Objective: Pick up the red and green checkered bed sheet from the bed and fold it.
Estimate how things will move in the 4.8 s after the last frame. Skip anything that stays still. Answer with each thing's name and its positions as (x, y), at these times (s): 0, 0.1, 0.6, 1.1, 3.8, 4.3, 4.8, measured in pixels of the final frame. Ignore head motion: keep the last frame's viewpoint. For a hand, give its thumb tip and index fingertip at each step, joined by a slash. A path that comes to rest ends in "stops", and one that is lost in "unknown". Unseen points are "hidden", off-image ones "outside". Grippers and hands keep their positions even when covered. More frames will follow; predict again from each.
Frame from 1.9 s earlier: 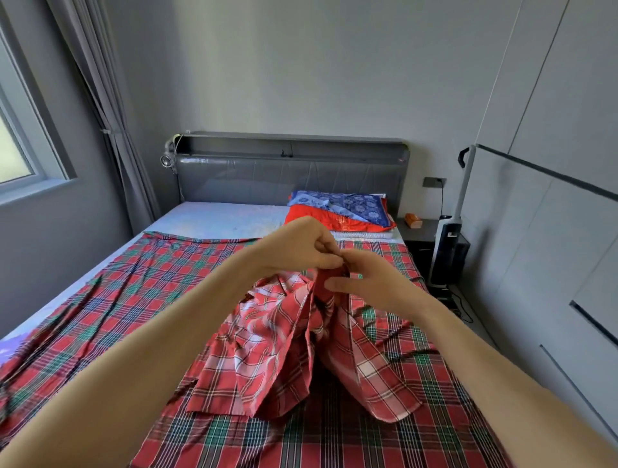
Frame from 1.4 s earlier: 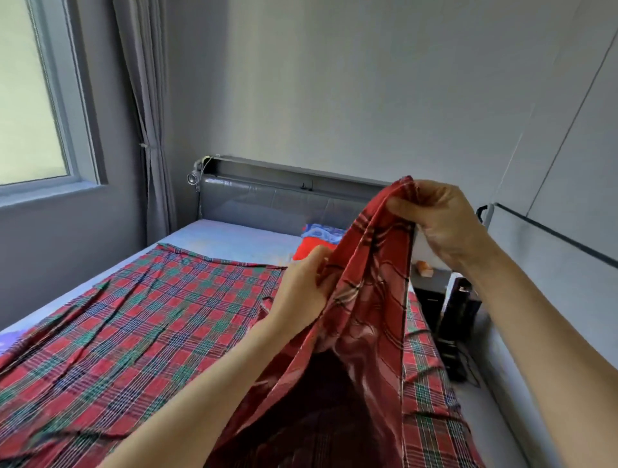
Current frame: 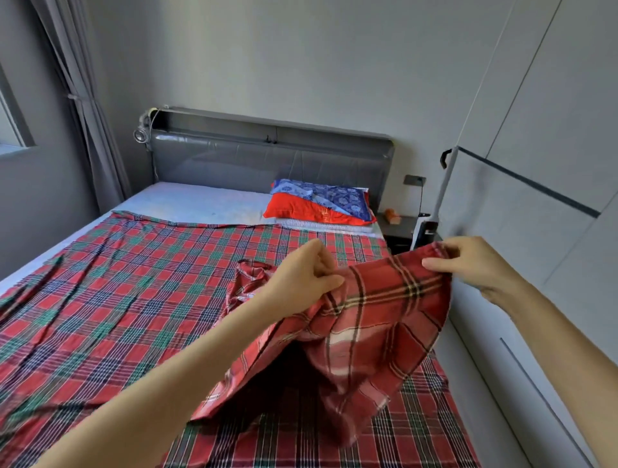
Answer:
red and pink plaid sheet: (338, 333) (337, 346) (322, 351) (354, 319) (197, 329) (212, 357) (225, 380)
left hand: (340, 277)/(330, 267) (357, 286)/(348, 270) (297, 318)/(279, 307) (216, 369)/(222, 357) (30, 370)/(32, 366) unknown
right hand: (413, 265)/(420, 255) (395, 286)/(402, 247) (330, 280)/(348, 289) (375, 221)/(377, 221) (326, 407)/(307, 398) unknown

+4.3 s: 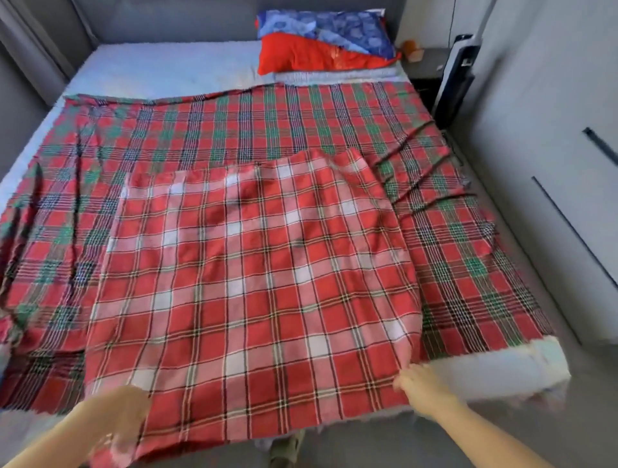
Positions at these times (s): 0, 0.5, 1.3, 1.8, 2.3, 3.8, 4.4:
red and pink plaid sheet: (271, 244) (285, 262) (360, 267) (363, 289) (356, 295) (312, 259) (270, 244)

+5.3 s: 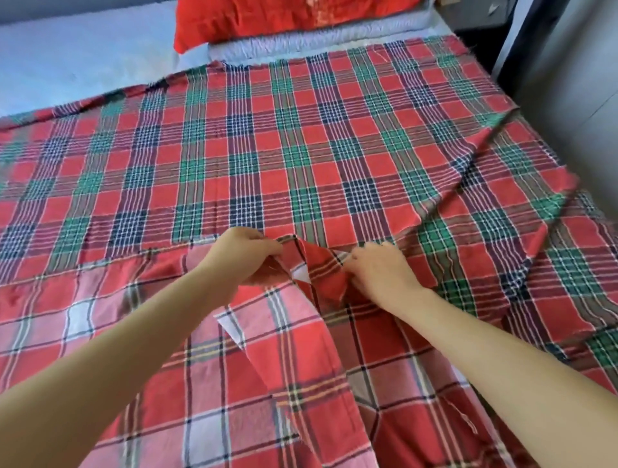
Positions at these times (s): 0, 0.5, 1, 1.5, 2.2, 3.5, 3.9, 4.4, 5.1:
red and pink plaid sheet: (251, 376) (316, 310) (357, 318) (367, 319) (322, 370) outside outside hidden hidden
left hand: (281, 251)/(282, 256) (365, 148)/(362, 152) (391, 196)/(396, 191) (395, 192)/(386, 200) (394, 210)/(383, 209) outside outside unknown
right hand: (360, 272)/(348, 275) (407, 181)/(407, 187) (416, 274)/(444, 291) (428, 277)/(463, 289) (461, 325)/(471, 277) outside outside unknown

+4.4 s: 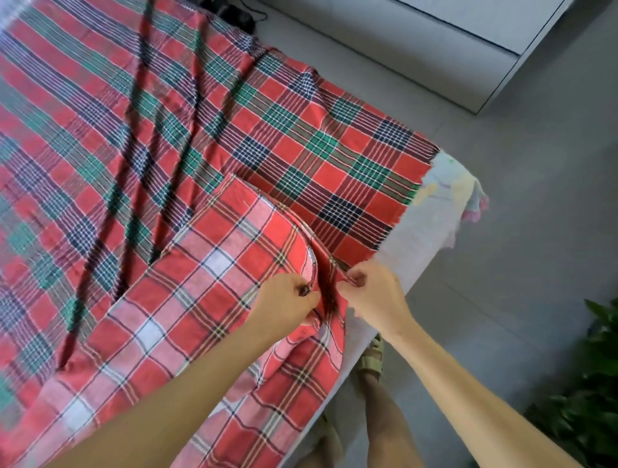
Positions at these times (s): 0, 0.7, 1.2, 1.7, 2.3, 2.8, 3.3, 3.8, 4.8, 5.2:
red and pink plaid sheet: (183, 338) (92, 429) outside hidden hidden hidden outside (25, 340) (180, 351) (180, 351)
left hand: (314, 293)/(300, 303) outside unknown
right hand: (341, 280)/(352, 291) outside unknown

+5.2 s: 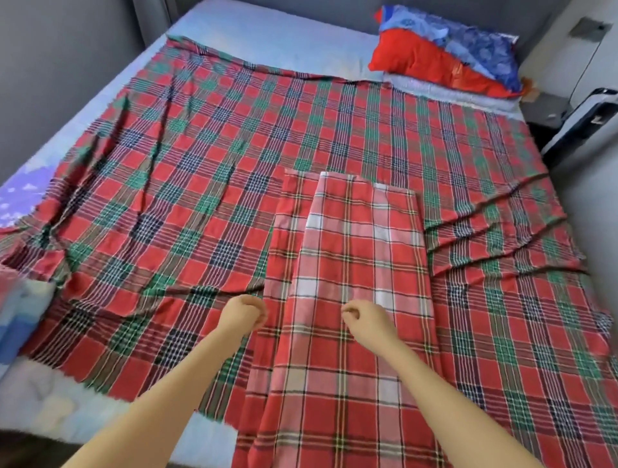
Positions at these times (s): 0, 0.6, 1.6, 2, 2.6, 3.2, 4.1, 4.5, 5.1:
red and pink plaid sheet: (343, 323) (351, 273) (338, 277) (348, 247) (343, 256) (347, 272) (342, 295) (340, 306) (343, 329)
left hand: (247, 318)/(265, 315) (287, 246)/(290, 235) (362, 229)/(359, 231) (299, 202)/(296, 206) (292, 228)/(284, 233) (284, 236)/(277, 239) (273, 402)/(264, 395) (260, 443)/(248, 447) outside
right hand: (346, 313)/(339, 314) (324, 229)/(330, 219) (402, 212)/(388, 201) (333, 157)/(327, 152) (308, 171)/(309, 172) (316, 180)/(310, 168) (434, 459)/(455, 450) outside outside

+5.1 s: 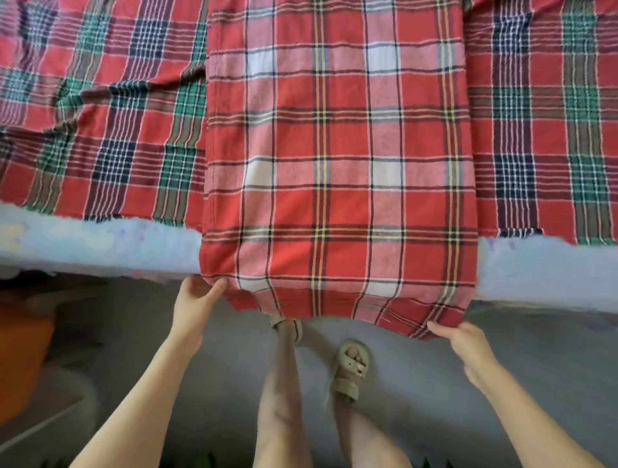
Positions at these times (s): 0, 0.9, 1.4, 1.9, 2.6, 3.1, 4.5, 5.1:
red and pink plaid sheet: (338, 135) (332, 142) outside outside (330, 18) (329, 21) (327, 16) (317, 47)
left hand: (227, 282)/(218, 278) (199, 357)/(197, 368) outside outside outside outside outside outside
right hand: (425, 323)/(428, 318) (495, 371)/(493, 372) outside outside outside (450, 10)/(468, 2) outside outside/(456, 7)

